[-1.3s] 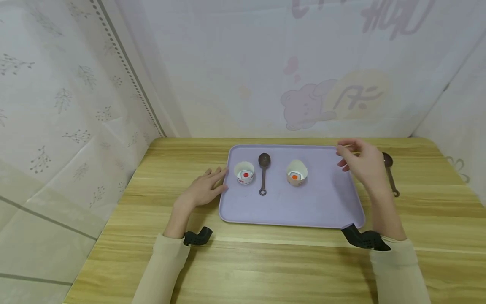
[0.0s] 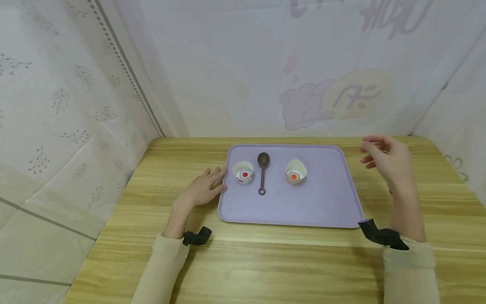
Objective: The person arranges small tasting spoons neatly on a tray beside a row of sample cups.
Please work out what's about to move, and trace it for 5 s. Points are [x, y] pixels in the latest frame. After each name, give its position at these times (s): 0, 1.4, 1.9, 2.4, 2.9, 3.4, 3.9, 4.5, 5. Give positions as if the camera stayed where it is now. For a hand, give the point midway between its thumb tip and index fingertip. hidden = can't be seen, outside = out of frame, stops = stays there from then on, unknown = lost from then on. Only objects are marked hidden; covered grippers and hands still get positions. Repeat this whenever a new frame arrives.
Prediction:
right hand: [360, 141] [383, 145] [390, 147] [395, 149] [399, 152] [399, 156] [398, 160] [396, 163] [395, 166]

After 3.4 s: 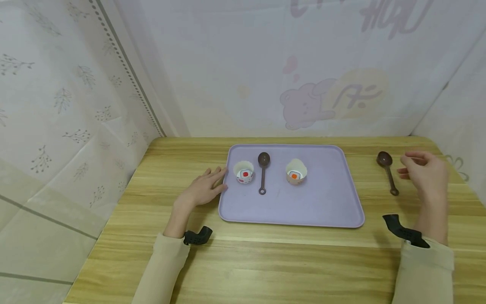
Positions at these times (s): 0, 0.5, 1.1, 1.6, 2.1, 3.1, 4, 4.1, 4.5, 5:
right hand: [399, 156] [398, 160] [397, 163] [396, 165] [393, 168] [387, 173] [384, 176] stops

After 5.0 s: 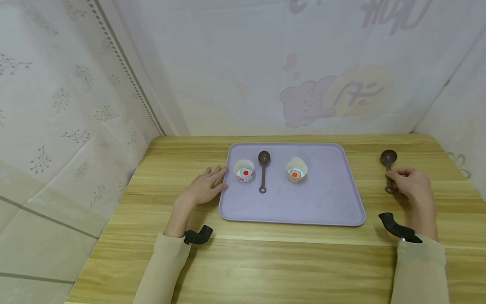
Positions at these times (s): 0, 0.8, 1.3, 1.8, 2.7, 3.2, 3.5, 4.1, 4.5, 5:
brown plastic spoon: [389, 169] [390, 167] [388, 164] [386, 160] [380, 155] [377, 153] [375, 152] [372, 152] [369, 151] [366, 150]
right hand: [386, 173] [387, 170] [384, 168] [382, 163] [376, 159] [373, 157] [371, 156] [367, 155] [365, 155] [362, 155]

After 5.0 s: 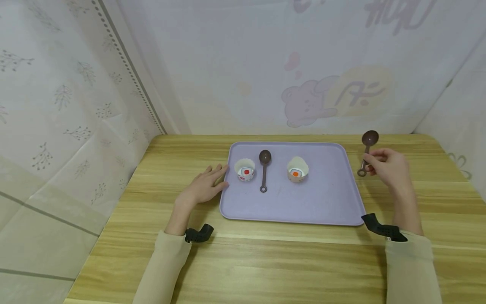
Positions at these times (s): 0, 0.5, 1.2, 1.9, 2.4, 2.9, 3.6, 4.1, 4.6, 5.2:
brown plastic spoon: [367, 150] [362, 150] [355, 151] [347, 154] [343, 156] [339, 158] [334, 161] [331, 163] [326, 165] [322, 167]
right hand: [363, 155] [358, 155] [350, 157] [343, 160] [339, 162] [336, 164] [330, 168] [327, 169] [322, 172] [318, 173]

